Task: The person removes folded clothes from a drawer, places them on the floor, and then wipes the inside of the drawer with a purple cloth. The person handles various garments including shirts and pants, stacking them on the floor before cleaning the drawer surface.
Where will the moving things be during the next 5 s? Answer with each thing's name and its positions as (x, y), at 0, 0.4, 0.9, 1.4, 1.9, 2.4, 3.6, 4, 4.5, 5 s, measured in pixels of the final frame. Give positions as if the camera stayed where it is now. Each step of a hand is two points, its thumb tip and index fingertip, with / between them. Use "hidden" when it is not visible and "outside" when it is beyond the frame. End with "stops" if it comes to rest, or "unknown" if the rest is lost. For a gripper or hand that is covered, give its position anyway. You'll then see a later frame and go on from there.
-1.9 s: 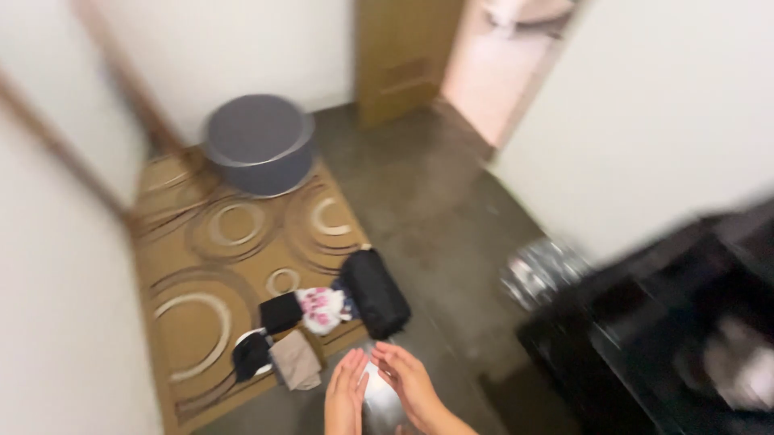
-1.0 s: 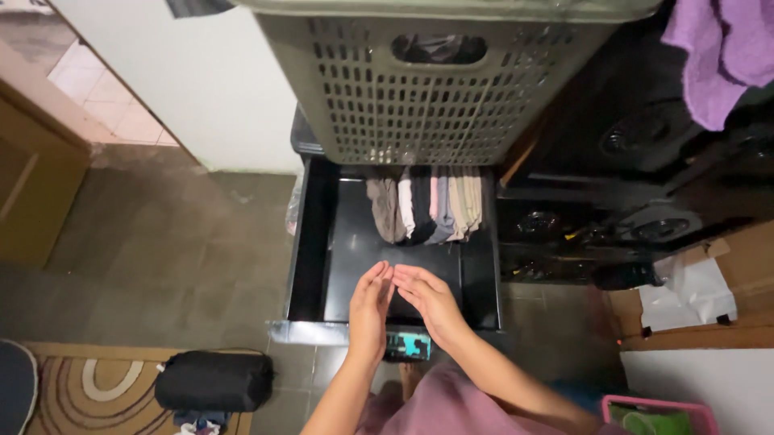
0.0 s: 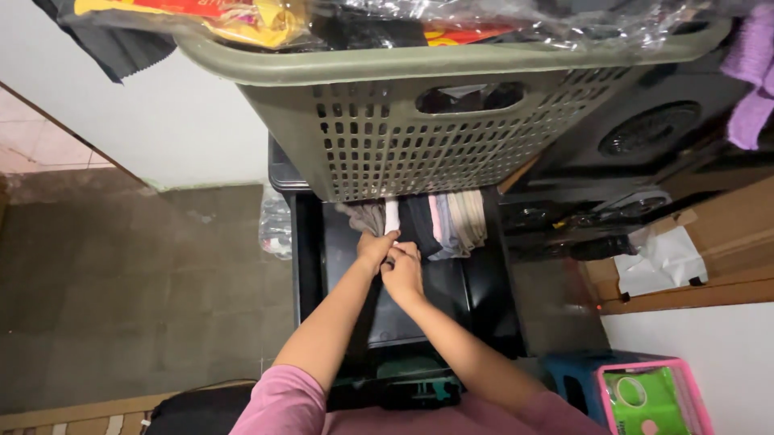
stack of folded taupe, white and black clothes: (387, 226) (384, 227) (373, 239) (380, 256) (372, 253) (366, 250) (332, 359) outside outside outside
left hand: (396, 231)/(379, 233) (384, 232)/(384, 235) (372, 254)/(376, 252) (371, 251)/(380, 247) (376, 256)/(370, 256) (369, 258)/(357, 262) outside outside outside outside
right hand: (388, 264)/(386, 253) (400, 258)/(410, 220) (388, 237)/(420, 206) (372, 253)/(376, 229) (397, 233)/(421, 199) (388, 250)/(401, 231) (351, 343)/(314, 346) outside outside outside

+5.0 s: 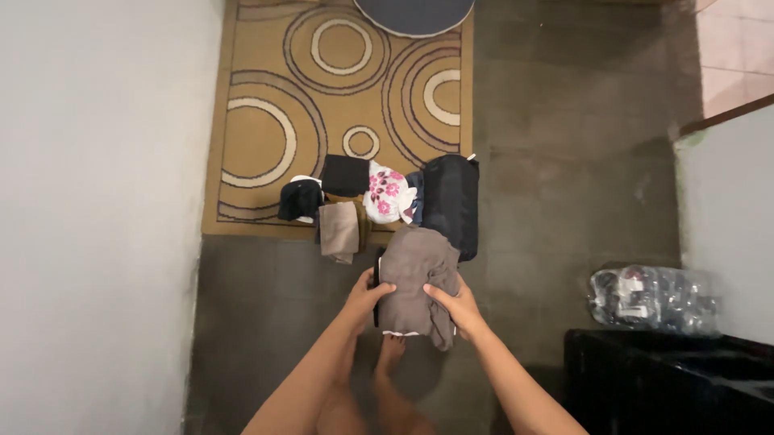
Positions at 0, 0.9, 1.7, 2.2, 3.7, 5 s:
stack of folded taupe, white and black clothes: (416, 285) (387, 231) (403, 239) stops
stack of folded pink and grey clothes: outside outside outside outside outside (541, 311)
left hand: (392, 286)/(383, 269) (373, 237)/(361, 225) (392, 248)/(392, 241) (488, 305)/(501, 294) outside (560, 366)/(554, 326)
right hand: (428, 287)/(433, 268) (393, 231)/(400, 223) (427, 261)/(426, 251) (556, 344)/(552, 316) outside (624, 390)/(589, 336)

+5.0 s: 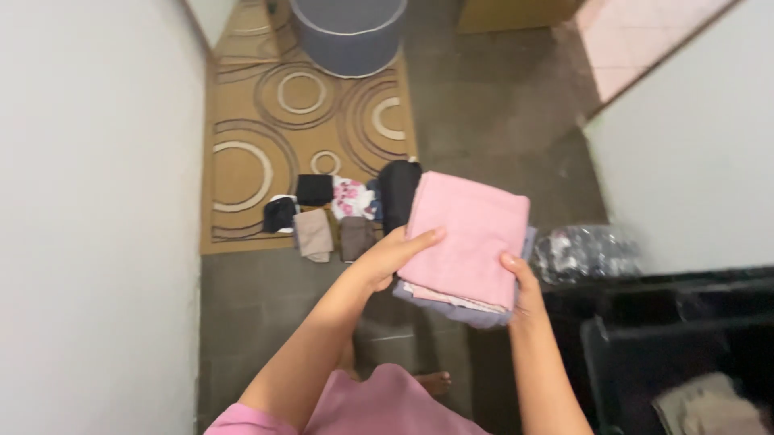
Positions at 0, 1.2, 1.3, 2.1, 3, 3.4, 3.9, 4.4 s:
stack of folded pink and grey clothes: (466, 247) (386, 211) (386, 210) (410, 201) stops
stack of folded beige clothes: (708, 408) hidden hidden hidden outside outside (693, 433) (672, 423)
left hand: (439, 231)/(447, 222) (375, 205)/(367, 195) (376, 205)/(365, 195) (414, 198)/(420, 191) (686, 409)/(680, 397) (705, 420)/(707, 388) (704, 401)/(675, 386) (693, 407)/(663, 391)
right hand: (504, 259)/(486, 240) (398, 203)/(408, 196) (398, 201)/(407, 194) (450, 198)/(443, 191) outside (704, 434)/outside (718, 431)/outside outside/(681, 422)

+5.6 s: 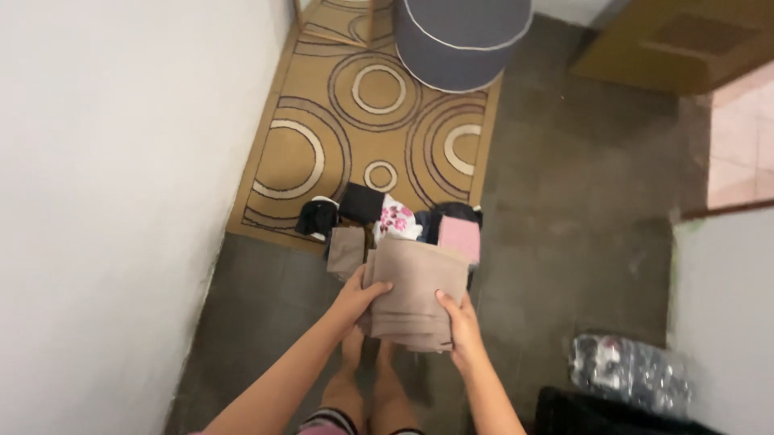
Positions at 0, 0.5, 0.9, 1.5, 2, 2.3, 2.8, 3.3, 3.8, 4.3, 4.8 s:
stack of folded beige clothes: (415, 292) (382, 251) (398, 228) (393, 222) (408, 223) stops
left hand: (388, 284)/(383, 267) (362, 242)/(349, 235) (378, 224)/(369, 209) (376, 226)/(366, 215) (414, 247)/(419, 243) (457, 296)/(472, 295) outside outside outside outside outside
right hand: (441, 293)/(441, 279) (399, 240)/(398, 234) (409, 222)/(412, 218) (413, 227)/(426, 220) (442, 251)/(440, 244) (525, 334)/(521, 315) outside outside outside outside outside

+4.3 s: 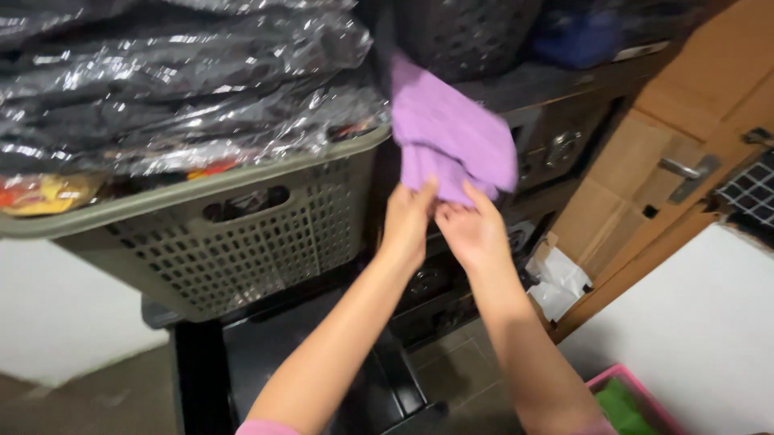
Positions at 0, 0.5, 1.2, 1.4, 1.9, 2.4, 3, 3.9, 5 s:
purple cloth: (452, 135) (353, 407) (332, 422) (341, 415) (338, 417) (307, 330) (263, 427) (292, 432) (261, 352)
left hand: (433, 178)/(436, 171) (311, 403)/(325, 393) outside outside outside outside outside outside outside
right hand: (466, 183)/(461, 178) (414, 414)/(409, 394) (387, 401)/(397, 387) (404, 426)/(409, 415) (395, 429)/(408, 426) (301, 322)/(307, 314) outside outside (263, 351)/(257, 341)

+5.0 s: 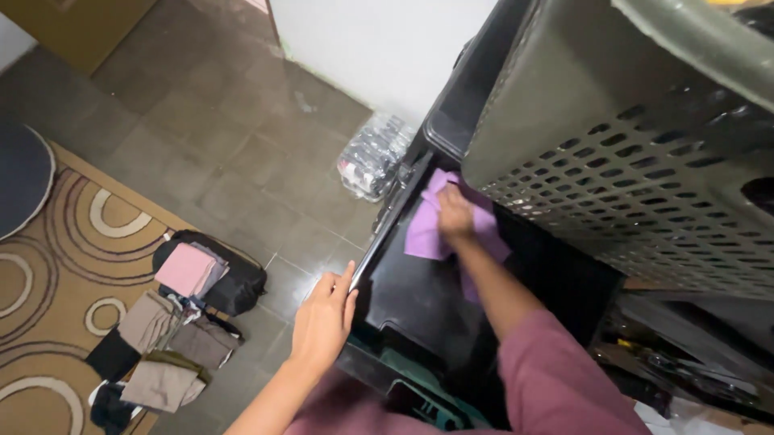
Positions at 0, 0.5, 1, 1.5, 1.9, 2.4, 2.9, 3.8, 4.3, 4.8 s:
purple cloth: (452, 226) (435, 290) (416, 298) (427, 258) (439, 234) (497, 280) (487, 275) (442, 305) (417, 288) (458, 348)
left hand: (355, 293)/(353, 265) (353, 293)/(352, 266) (350, 292)/(348, 264) (357, 290)/(354, 262) (354, 296)/(351, 267) (360, 295)/(357, 267) (367, 295)/(363, 263) (416, 423)/(437, 377) (399, 409)/(426, 386) (374, 353)/(363, 310)
right hand: (437, 214)/(439, 201) (408, 289)/(399, 275) (381, 303)/(377, 291) (402, 252)/(407, 231) (428, 208)/(429, 186) (493, 245)/(496, 237) (496, 229)/(494, 216) (433, 303)/(430, 283) (397, 285)/(395, 264) (441, 342)/(432, 335)

